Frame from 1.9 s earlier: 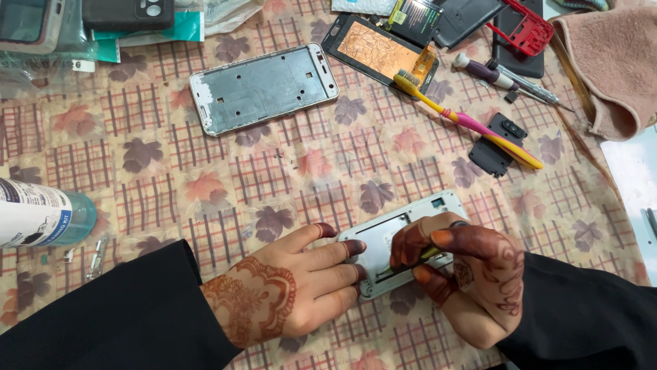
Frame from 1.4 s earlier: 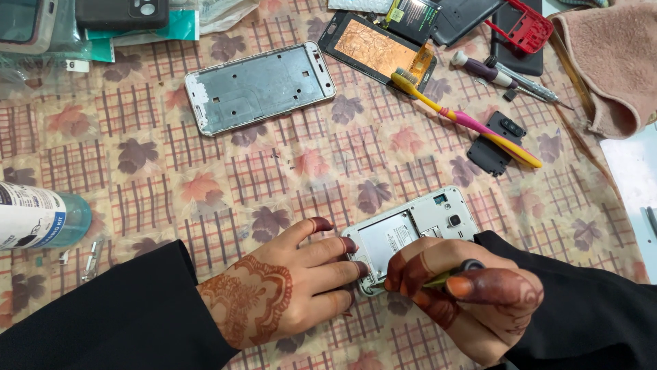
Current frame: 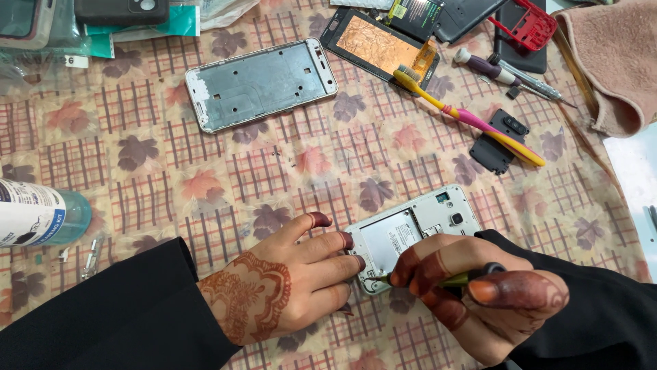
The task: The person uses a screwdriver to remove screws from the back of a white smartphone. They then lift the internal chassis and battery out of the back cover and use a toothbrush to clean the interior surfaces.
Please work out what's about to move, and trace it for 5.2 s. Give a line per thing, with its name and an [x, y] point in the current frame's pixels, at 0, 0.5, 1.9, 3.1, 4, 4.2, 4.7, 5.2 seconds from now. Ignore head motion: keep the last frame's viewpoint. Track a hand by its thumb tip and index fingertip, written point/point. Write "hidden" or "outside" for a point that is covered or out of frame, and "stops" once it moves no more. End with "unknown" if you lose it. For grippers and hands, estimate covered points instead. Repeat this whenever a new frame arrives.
green and black screwdriver: [447, 279] [449, 279] [439, 253] [467, 210] [486, 175] [500, 181] [482, 227] [481, 227]
left hand: [336, 303]/[336, 294] [338, 302]/[343, 291] [330, 294]/[336, 286] [331, 298]/[336, 292] [337, 298]/[345, 286] [343, 296]/[359, 279] [333, 312]/[385, 256] [338, 308]/[381, 256]
right hand: [431, 294]/[481, 273] [438, 299]/[474, 282] [433, 269]/[472, 246] [468, 232]/[468, 190] [471, 195]/[517, 140] [479, 196]/[539, 142] [454, 249]/[537, 191] [454, 244]/[530, 189]

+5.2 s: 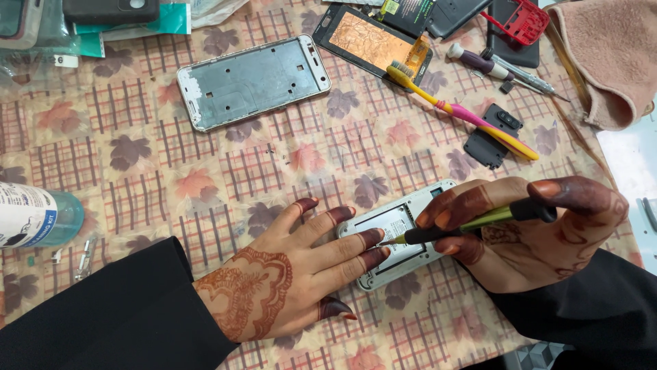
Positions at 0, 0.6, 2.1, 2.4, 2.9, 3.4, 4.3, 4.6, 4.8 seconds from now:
green and black screwdriver: [472, 223] [472, 220] [418, 240] [416, 239] [420, 248] [393, 199] [372, 210] [370, 216] [364, 225]
white phone back housing: [403, 235] [405, 235] [402, 237] [403, 237] [400, 235] [393, 241] [383, 250] [385, 258] [385, 257]
phone inner chassis with silver plate: [392, 236] [392, 239] [384, 249] [385, 248] [378, 246] [382, 245] [378, 254] stops
left hand: [333, 306]/[375, 254] [326, 246]/[323, 197] [320, 275]/[330, 251] [320, 274]/[329, 252] [315, 273]/[326, 250] [309, 275]/[320, 259] stops
right hand: [446, 241]/[519, 184] [446, 236]/[515, 190] [411, 252]/[447, 235] [405, 257]/[438, 233] [436, 245]/[422, 245] [398, 210]/[374, 201] [362, 250]/[384, 201] [363, 244]/[380, 211] [366, 240]/[377, 229]

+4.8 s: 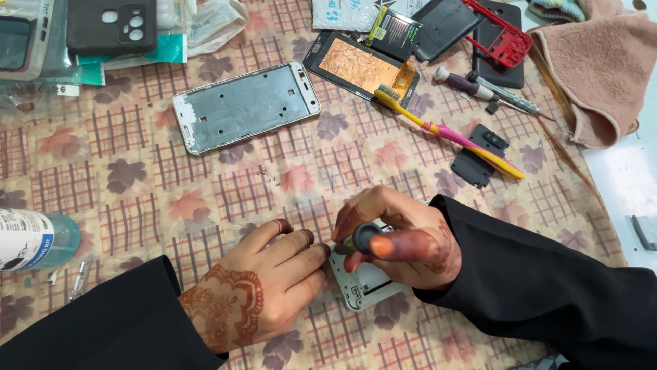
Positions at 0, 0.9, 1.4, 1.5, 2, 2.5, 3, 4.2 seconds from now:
green and black screwdriver: [353, 243] [360, 242] [363, 232] [365, 238] [364, 236] [372, 225] stops
white phone back housing: [375, 273] [373, 280] [385, 257] [376, 276] [376, 276] [379, 267] stops
phone inner chassis with silver plate: [372, 273] [375, 282] [379, 252] [375, 278] [375, 279] [375, 267] [374, 267] [371, 271]
right hand: [357, 256]/[361, 249] [358, 268]/[371, 240] [360, 275]/[386, 225] [353, 264]/[388, 233] [355, 265]/[373, 225] [371, 238]/[399, 204] [373, 239]/[401, 205] [360, 247]/[392, 204]

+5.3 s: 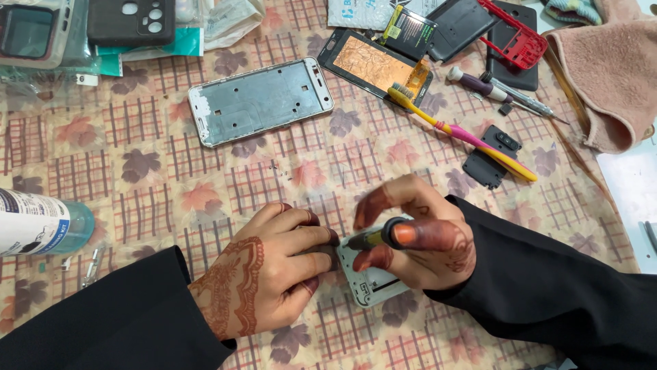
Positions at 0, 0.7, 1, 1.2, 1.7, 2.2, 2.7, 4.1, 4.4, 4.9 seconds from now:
green and black screwdriver: [374, 237] [386, 225] [385, 225] [384, 225] [394, 221] [396, 222] [399, 194] hidden hidden [441, 167]
white phone back housing: [382, 273] [384, 263] [383, 263] [382, 263] [384, 262] [385, 263] [396, 259] [396, 259] [396, 259] [390, 256]
phone inner chassis with silver plate: [380, 274] [381, 262] [380, 262] [380, 262] [381, 261] [381, 261] [385, 259] [385, 259] [385, 259] [373, 259]
left hand: [312, 286]/[327, 265] [309, 283]/[326, 261] [313, 281]/[326, 261] [313, 282]/[326, 261] [309, 283]/[326, 261] [312, 283]/[337, 255] [281, 240]/[286, 196] [297, 249]/[307, 193] [299, 252]/[307, 204] [313, 312]/[350, 268]
right hand: [366, 260]/[395, 232] [409, 220]/[378, 228] [381, 239]/[417, 209] [378, 240]/[412, 207] [396, 236]/[401, 216] [390, 236]/[437, 206] [386, 211]/[437, 165] [401, 261]/[386, 215] [416, 232]/[399, 209] [410, 188]/[400, 161]

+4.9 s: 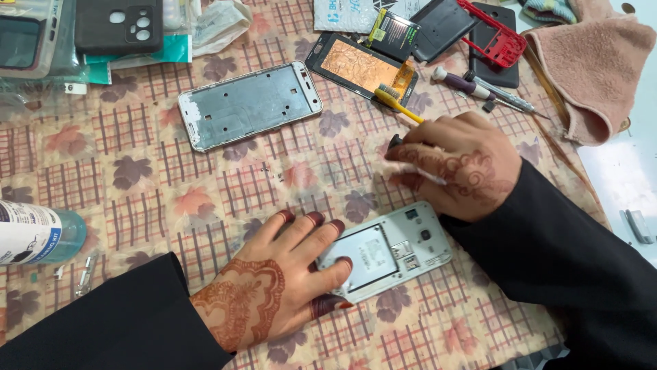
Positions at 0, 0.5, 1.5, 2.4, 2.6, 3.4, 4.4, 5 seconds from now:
white phone back housing: [384, 253] [355, 257] [354, 248] [348, 236] [347, 234] [348, 256] [336, 241] [349, 314]
phone inner chassis with silver plate: [368, 257] [342, 262] [339, 252] [335, 244] [335, 241] [334, 240] [329, 239] [339, 232]
left hand: [310, 312]/[345, 267] [323, 318]/[322, 251] [318, 258]/[312, 223] [321, 247]/[308, 214] [319, 243]/[305, 216] [327, 276]/[311, 240] [334, 307]/[317, 304] [342, 310]/[344, 298]
right hand: [401, 185]/[391, 158] [410, 280]/[377, 209] [379, 253]/[369, 220] [353, 242]/[365, 205] [352, 240]/[359, 202] [404, 173]/[375, 197] [400, 163]/[376, 187] [378, 264]/[353, 200]

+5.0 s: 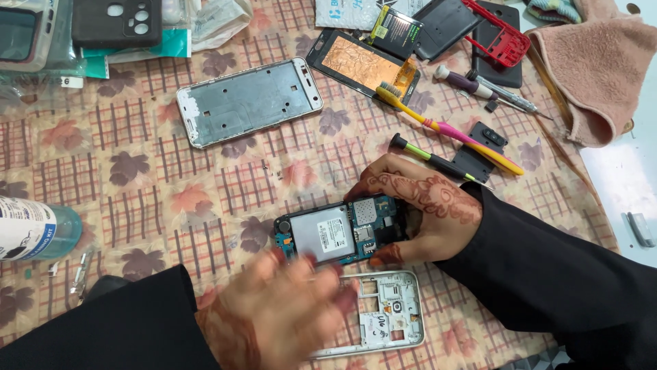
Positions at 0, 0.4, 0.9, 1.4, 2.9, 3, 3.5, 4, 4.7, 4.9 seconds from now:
phone inner chassis with silver plate: [341, 231] [340, 225] [341, 225] [347, 211] [347, 216] stops
small teal circuit board: [374, 223] [369, 214] [385, 161] [404, 135] [435, 126] stops
left hand: [343, 310]/[346, 298] [334, 267]/[296, 183] [330, 261]/[290, 191] [333, 261]/[289, 194] [294, 255]/[297, 203] [295, 256]/[300, 204] [305, 254]/[298, 209] [317, 252]/[292, 197] [322, 259]/[295, 195] [321, 256]/[295, 196]
right hand: [379, 264]/[355, 199] [374, 250]/[356, 185] [386, 194]/[393, 138] [404, 157]/[416, 112] [369, 260]/[340, 210] [366, 258]/[334, 223] [365, 257]/[339, 235] [364, 254]/[346, 237] [363, 250]/[354, 231] [369, 261]/[361, 225]

